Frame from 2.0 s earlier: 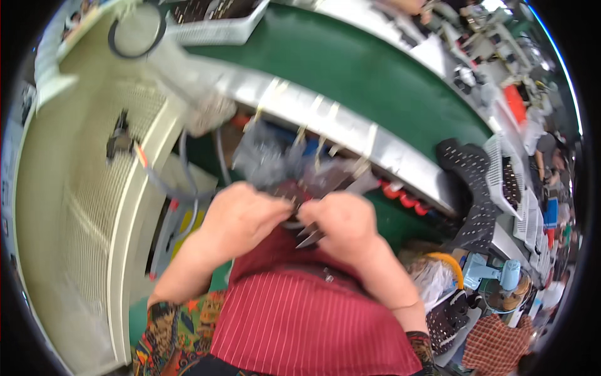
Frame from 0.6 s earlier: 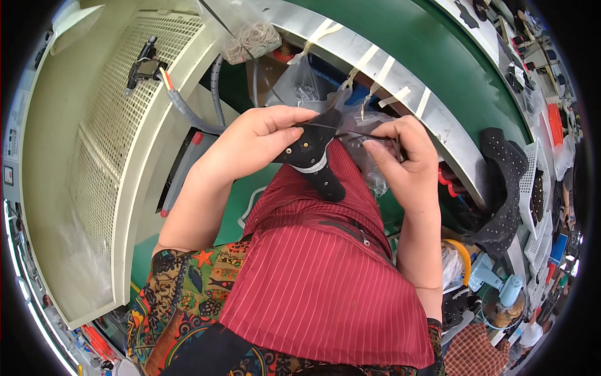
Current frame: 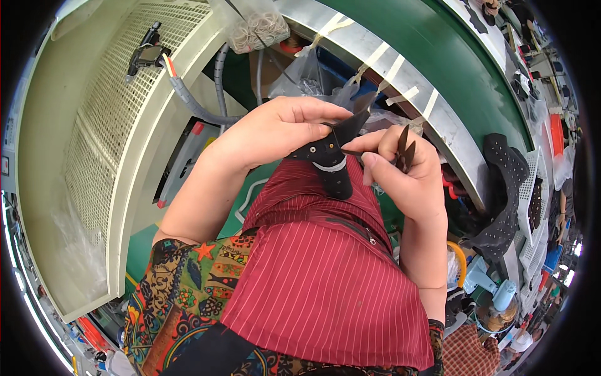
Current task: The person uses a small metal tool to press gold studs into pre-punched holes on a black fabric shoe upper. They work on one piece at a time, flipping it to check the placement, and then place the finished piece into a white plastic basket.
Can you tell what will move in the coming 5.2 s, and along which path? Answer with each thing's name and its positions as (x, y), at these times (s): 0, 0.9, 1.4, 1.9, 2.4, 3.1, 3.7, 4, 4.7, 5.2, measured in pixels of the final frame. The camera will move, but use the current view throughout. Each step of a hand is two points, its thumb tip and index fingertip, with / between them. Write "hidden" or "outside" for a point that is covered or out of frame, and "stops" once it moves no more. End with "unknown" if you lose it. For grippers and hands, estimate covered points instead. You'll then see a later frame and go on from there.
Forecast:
black studded shoe upper: (325, 150) (332, 148) (333, 150) (332, 152) (341, 144) (355, 152) (353, 148) (353, 156) (358, 165) (366, 167)
small metal thread snips: (405, 152) (426, 135) (421, 129) (418, 125) (416, 128) (423, 127) hidden hidden hidden (395, 162)
thin black tape strip: (280, 68) (291, 77) (289, 79) (298, 79) (296, 78) (297, 77) (298, 76) (299, 78) hidden hidden
left hand: (327, 132)/(348, 116) (330, 132)/(349, 118) (326, 135)/(348, 122) (317, 142)/(343, 126) (320, 144)/(340, 124) (353, 133)/(356, 127) (347, 129)/(353, 124) (350, 140)/(356, 133) (352, 150)/(357, 142) (355, 152)/(361, 146)
right hand: (368, 157)/(389, 166) (388, 124)/(411, 141) (385, 121)/(406, 136) (383, 120)/(406, 133) (377, 123)/(399, 134) (386, 125)/(401, 126) (395, 146)/(401, 144) (384, 150)/(395, 150) (379, 159)/(386, 157) (378, 175)/(387, 150)

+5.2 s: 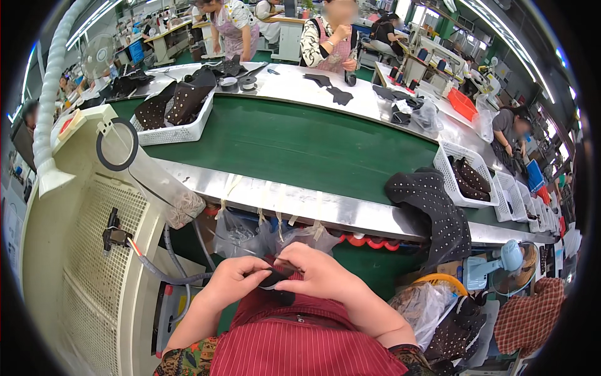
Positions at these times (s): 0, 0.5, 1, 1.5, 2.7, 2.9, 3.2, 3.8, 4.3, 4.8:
black studded shoe upper: (275, 280) (294, 287) (306, 284) (324, 280) (429, 285) (473, 276) (484, 252) (453, 189) (451, 229) (462, 216)
small metal thread snips: (289, 268) (303, 279) (316, 287) (348, 289) hidden hidden hidden hidden hidden (459, 233)
thin black tape strip: hidden hidden hidden hidden hidden (175, 239) (169, 250) (183, 237) stops
left hand: (265, 274)/(269, 269) (286, 279)/(288, 273) (295, 284)/(298, 278) (291, 291)/(295, 285) (279, 275)/(276, 269) (249, 274)/(245, 277) (229, 285)/(226, 292) (247, 291)/(241, 288) (244, 289)/(239, 284) (248, 291)/(241, 286)
right hand: (280, 282)/(282, 264) (297, 285)/(301, 278) (315, 296)/(315, 283) (341, 295)/(343, 285) (490, 289)/(484, 280) (523, 296)/(522, 286) (528, 249)/(520, 239) (481, 221)/(476, 220) (445, 234)/(445, 230) (442, 233)/(444, 209)

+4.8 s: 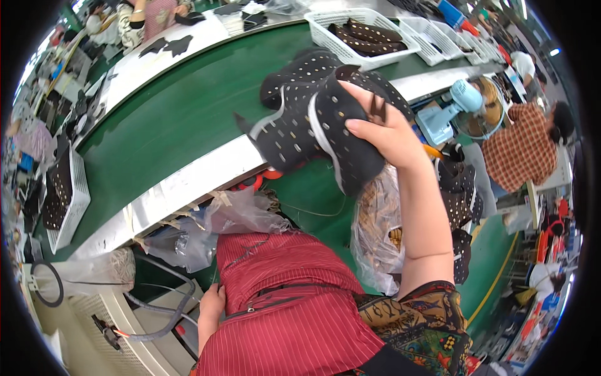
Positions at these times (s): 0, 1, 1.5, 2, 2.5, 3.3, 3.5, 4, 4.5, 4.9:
black studded shoe upper: (315, 122) (347, 93) (354, 108) (351, 99) (356, 101) (372, 104) (358, 104) (354, 101) (405, 135) (400, 203)
small metal thread snips: (377, 111) (403, 110) (394, 136) hidden hidden hidden hidden hidden hidden hidden
stack of black studded shoe uppers: (310, 73) (310, 73) (310, 73) (310, 73) (310, 73) (310, 73) (392, 115) (389, 110) (439, 119) (425, 200)
thin black tape strip: (141, 286) (146, 281) (142, 286) (148, 285) (149, 271) hidden hidden hidden hidden hidden
left hand: (223, 287)/(217, 285) (223, 283)/(219, 283) (221, 285)/(217, 285) (221, 285)/(217, 285) (224, 284)/(217, 275) (347, 125)/(355, 87) (342, 117)/(341, 83) (337, 132)/(334, 97) (376, 192)/(398, 144) (366, 246)/(392, 228)
right hand: (352, 124)/(337, 91) (389, 110)/(395, 93) (378, 131)/(394, 128) (393, 119)/(411, 117) (372, 101)/(386, 100) (409, 130)/(398, 131) (394, 124)/(386, 129) (383, 130)/(379, 127) (430, 190)/(430, 170) (412, 245)/(411, 251)

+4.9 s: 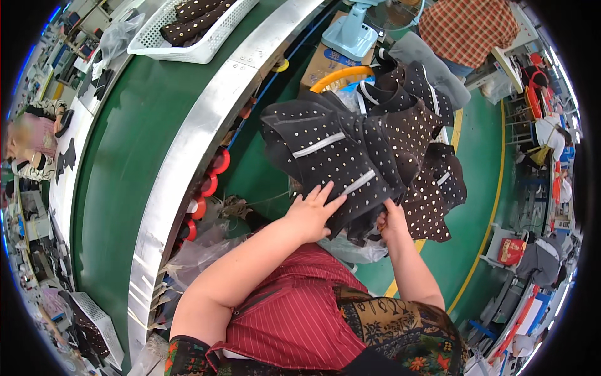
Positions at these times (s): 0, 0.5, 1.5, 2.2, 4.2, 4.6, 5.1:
small metal thread snips: hidden hidden hidden (224, 321) hidden hidden (464, 139)
stack of black studded shoe uppers: (362, 155) (347, 159) (365, 180) stops
brown studded shoe upper: (411, 132) (411, 132) (411, 132) (411, 132) (411, 132) (414, 139) (423, 137)
thin black tape strip: hidden hidden (149, 370) (158, 363) hidden (163, 364) (161, 367)
left hand: (325, 230)/(345, 194) (313, 229)/(320, 198) (154, 372)/(150, 375) (142, 375)/(142, 371) (213, 303)/(211, 297) (221, 305)/(219, 300) (222, 298)/(220, 293)
right hand: (383, 193)/(386, 199) (405, 204)/(408, 197) (226, 332)/(215, 337) (226, 327)/(217, 323) (434, 169)/(433, 168) (424, 149)/(421, 161) (457, 125)/(458, 124)

